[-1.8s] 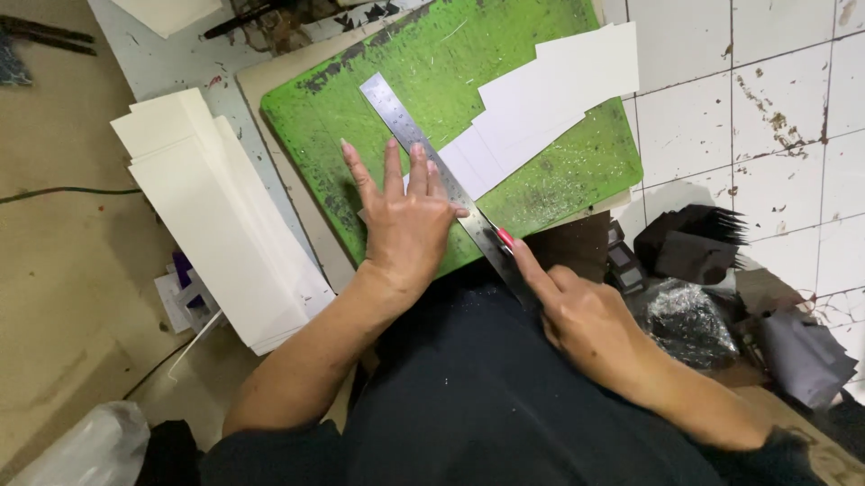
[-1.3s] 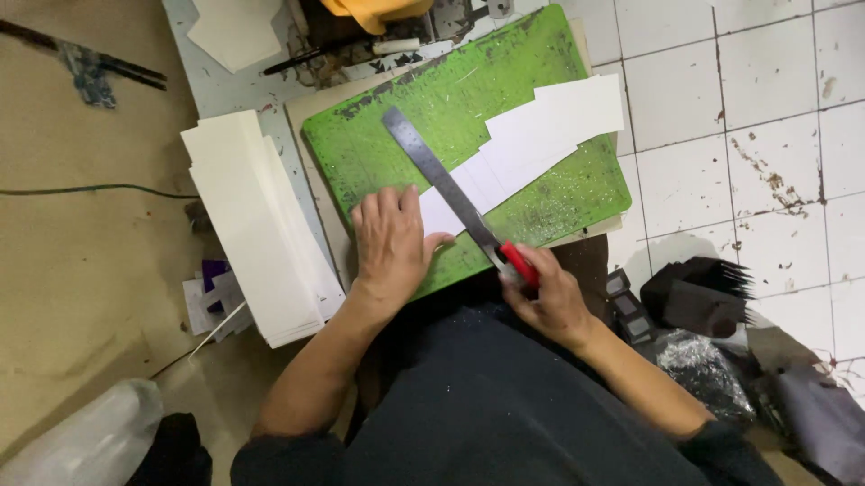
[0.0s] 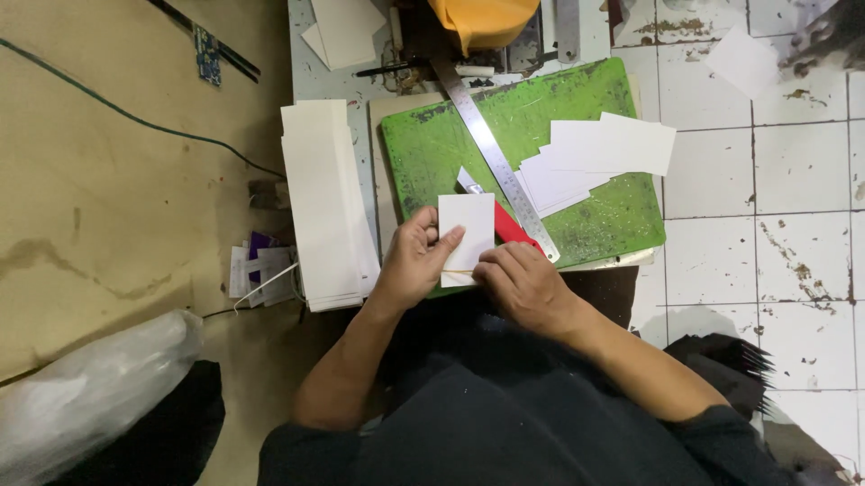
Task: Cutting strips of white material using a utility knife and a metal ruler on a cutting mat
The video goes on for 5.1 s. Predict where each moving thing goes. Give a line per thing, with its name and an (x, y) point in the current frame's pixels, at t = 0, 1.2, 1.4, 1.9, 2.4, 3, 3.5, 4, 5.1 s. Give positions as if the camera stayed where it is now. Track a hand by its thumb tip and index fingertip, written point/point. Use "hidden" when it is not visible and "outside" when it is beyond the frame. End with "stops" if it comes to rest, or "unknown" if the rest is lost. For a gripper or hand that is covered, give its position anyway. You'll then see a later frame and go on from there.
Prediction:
metal ruler: (495, 158) (495, 158) (495, 158) (495, 158) (495, 158) (495, 158) (514, 148) (512, 139) (512, 139)
red utility knife: (504, 220) (504, 220) (504, 220) (504, 220) (504, 220) (513, 224) (555, 208) (571, 196) (571, 196)
stack of small white cards: (466, 236) (354, 20) stops
bunch of white offcuts: (592, 159) (592, 159) (592, 159) (583, 156) (567, 166) (564, 190) (601, 145) (613, 175) (625, 184)
left hand: (467, 225)/(460, 223) outside outside (449, 187)/(455, 149) (514, 227)/(514, 190) (517, 242)/(501, 190) (551, 224)/(544, 177) (609, 191)/(600, 135) (604, 181)/(630, 145)
right hand: (481, 273)/(475, 268) (529, 288)/(521, 282) (571, 262)/(568, 222) (601, 191)/(601, 115) (566, 194)/(567, 129) (568, 221)/(577, 160) (625, 169)/(640, 157) (596, 196)/(610, 172) (635, 199)/(662, 162)

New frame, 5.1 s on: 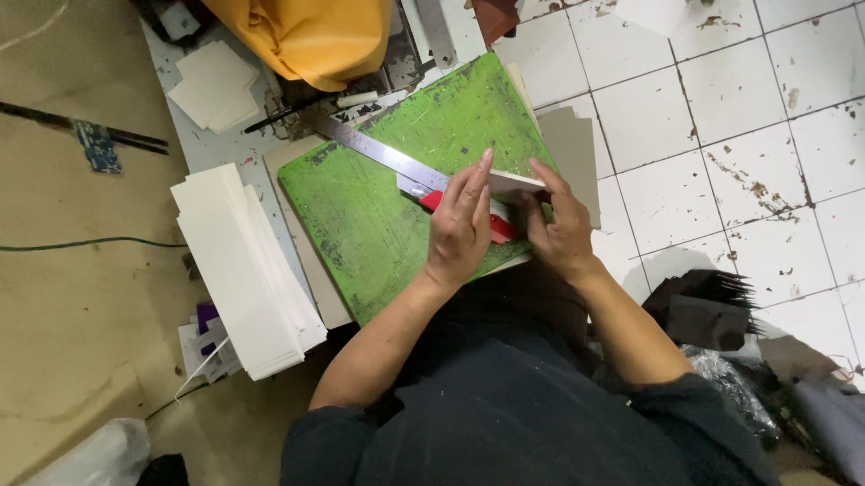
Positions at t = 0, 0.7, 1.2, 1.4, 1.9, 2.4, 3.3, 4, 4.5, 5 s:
red utility knife: (466, 213) (466, 213) (466, 213) (466, 213) (466, 213) (434, 204) (456, 161) (470, 166) stops
bunch of white offcuts: (514, 184) (701, 206) (668, 263) (612, 260) hidden hidden hidden hidden hidden hidden
single white card: hidden hidden hidden hidden hidden hidden (229, 105) (429, 220) (444, 211) (443, 208)
bundle of long white strips: (236, 270) (236, 270) (236, 270) (236, 270) (236, 270) (236, 270) (236, 270) (236, 270) (216, 277) (351, 264)
left hand: (486, 190)/(492, 154) (530, 210)/(529, 179) (536, 223)/(537, 191) (499, 217)/(496, 183) (241, 98)/(214, 78) (219, 85)/(179, 57) (189, 119)/(178, 124) (256, 259)/(197, 257) (241, 265)/(177, 256) (351, 249)/(309, 223)
right hand: (528, 194)/(536, 156) (705, 218)/(718, 208) (674, 274)/(681, 266) (642, 290)/(657, 290) (556, 243)/(571, 223) (446, 233)/(447, 200) (452, 202)/(466, 167) (451, 223)/(450, 213) (459, 225)/(461, 200) (399, 310)/(386, 258)

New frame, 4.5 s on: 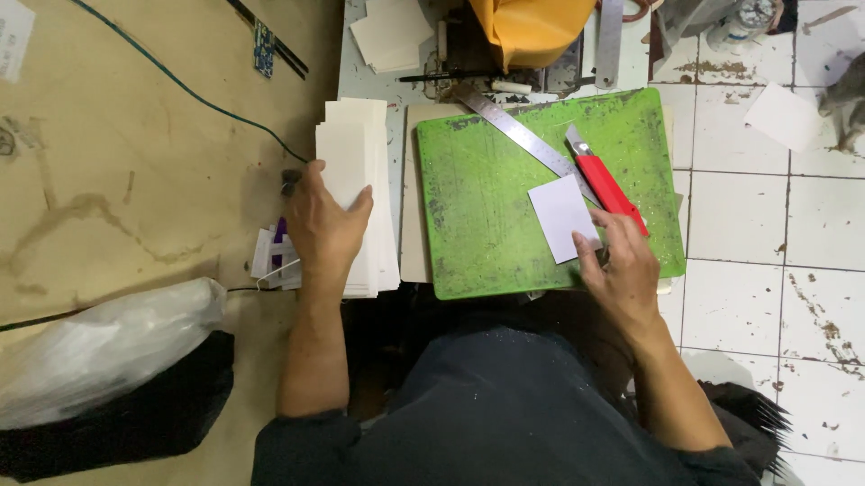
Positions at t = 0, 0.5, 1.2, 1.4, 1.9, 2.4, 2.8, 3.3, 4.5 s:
bundle of long white strips: (345, 196) (482, 228) (495, 229) (495, 229) (497, 230) (498, 230) (501, 229) (502, 230) (506, 223)
left hand: (368, 194)/(322, 164) (491, 213)/(457, 178) (502, 211)/(486, 195) stops
right hand: (577, 235)/(590, 213) (503, 288)/(512, 235) (504, 267)/(504, 244) (505, 267)/(505, 245) (507, 266)/(506, 245) (509, 262)/(510, 240) (513, 263)/(511, 241) (514, 259)/(511, 238) (518, 253)/(504, 243)

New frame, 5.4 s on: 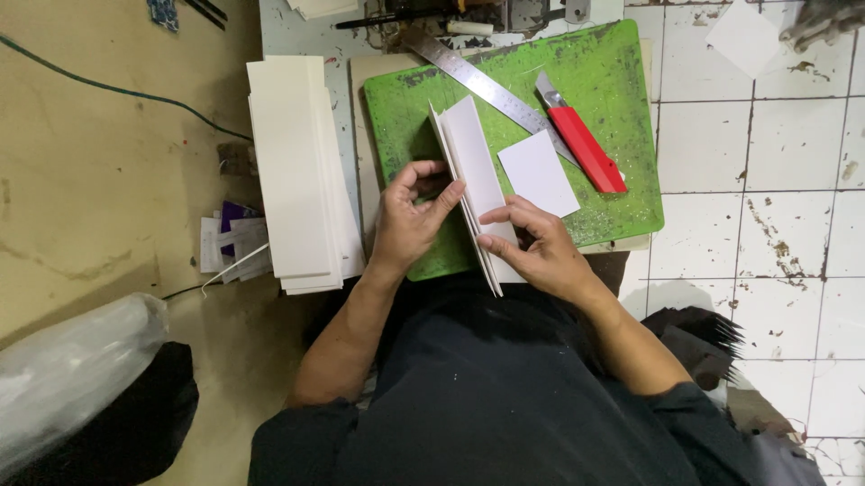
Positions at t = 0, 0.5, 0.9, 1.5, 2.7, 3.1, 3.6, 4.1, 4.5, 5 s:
single white card: (538, 175) (538, 175) (538, 175) (538, 175) (538, 175) (538, 175) (538, 175) (561, 192) (497, 222) (482, 234)
bundle of long white strips: (477, 196) (478, 196) (478, 196) (477, 196) (476, 194) (510, 180) (622, 159) (642, 156) (470, 161) (478, 194)
long white strip: hidden hidden hidden hidden (449, 183) (312, 217) (304, 200) stops
left hand: (464, 183)/(447, 166) (464, 183)/(449, 167) (468, 184)/(450, 168) (466, 184)/(448, 168) (461, 185)/(447, 169) (304, 205)/(299, 181) (470, 181)/(434, 146) (524, 195)/(511, 180) (475, 200)/(443, 185) (503, 251)/(478, 164)
right hand: (481, 241)/(479, 223) (487, 238)/(484, 222) (486, 238)/(482, 223) (485, 240)/(480, 223) (495, 236)/(486, 196) (540, 215)/(542, 155) (644, 208)/(664, 157) (653, 209)/(677, 164) (514, 213)/(513, 164) (462, 238)/(489, 167)

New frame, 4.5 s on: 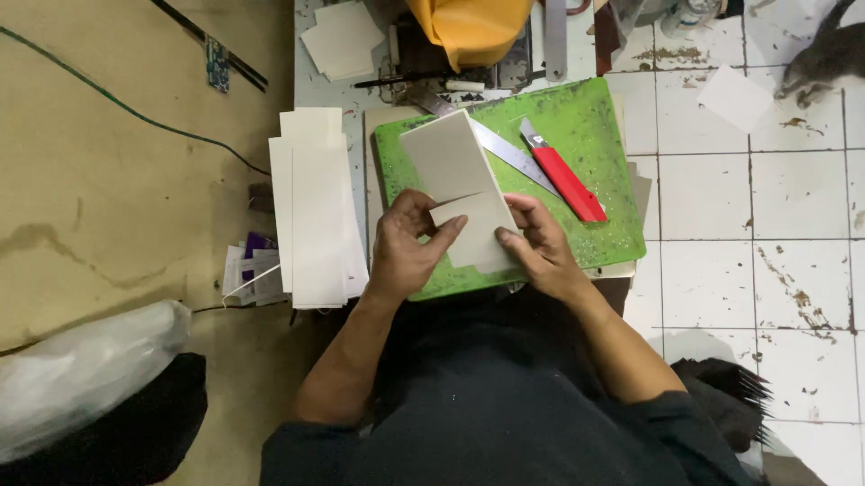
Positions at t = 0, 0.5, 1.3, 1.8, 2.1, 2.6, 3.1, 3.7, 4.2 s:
single white card: (473, 229) (458, 237) hidden hidden hidden hidden (503, 247) (542, 234) (556, 233)
bundle of long white strips: (459, 189) (465, 216) (462, 239) (469, 240) (471, 243) (456, 262) (444, 237) (477, 224) (480, 219)
left hand: (464, 222)/(437, 210) (486, 263)/(461, 187) (473, 283)/(479, 205) (473, 289)/(477, 210) (477, 283)/(479, 212) (482, 281)/(483, 216) (506, 314)/(491, 206) (524, 245)/(543, 210) (526, 235)/(546, 214)
right hand: (499, 234)/(497, 192) (455, 258)/(476, 195) (460, 290)/(448, 241) (452, 283)/(487, 190) (459, 279)/(490, 191) (468, 283)/(501, 186) (524, 260)/(527, 263) (539, 250)/(546, 260) (551, 239)/(584, 190)

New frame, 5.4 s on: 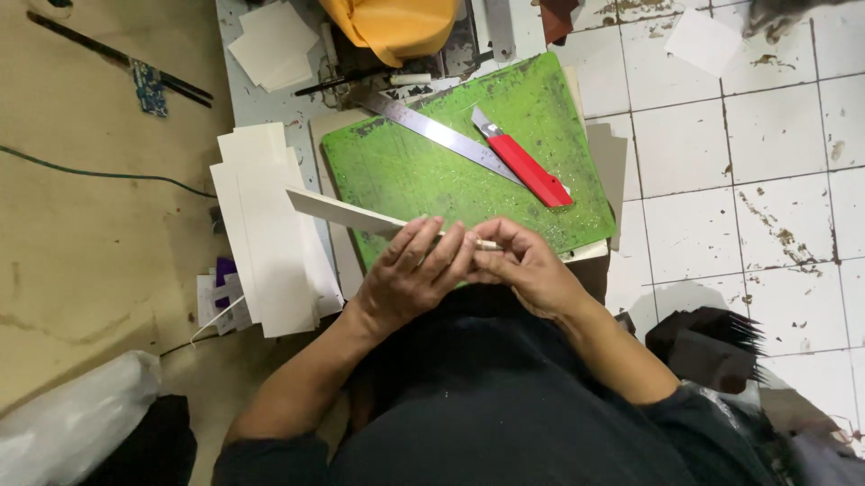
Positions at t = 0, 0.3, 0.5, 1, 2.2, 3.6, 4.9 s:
metal ruler: (446, 136) (446, 136) (446, 136) (442, 148) (501, 246) (516, 243) (498, 252)
red utility knife: (524, 163) (524, 163) (515, 148) (528, 121) stops
single white card: (461, 247) (452, 248) (456, 247) (439, 240) (452, 222) (449, 226) (442, 225)
bundle of long white strips: (392, 225) (399, 259) (414, 263) (406, 259) (412, 245) (409, 249) (400, 251)
yellow rubber band: (478, 244) (468, 244) (469, 238) (451, 228) (462, 214) (458, 216) (450, 216)
left hand: (468, 257)/(471, 241) (454, 271)/(450, 219) (461, 277)/(441, 215) (450, 269)/(423, 207) (458, 252)/(437, 193) (453, 257)/(434, 198) (446, 253)/(429, 198)
right hand: (476, 255)/(466, 234) (519, 187)/(539, 151) (521, 171)/(515, 138) (494, 200)/(505, 175) (542, 318)/(532, 283) (542, 312)/(539, 282) (534, 318)/(529, 293)

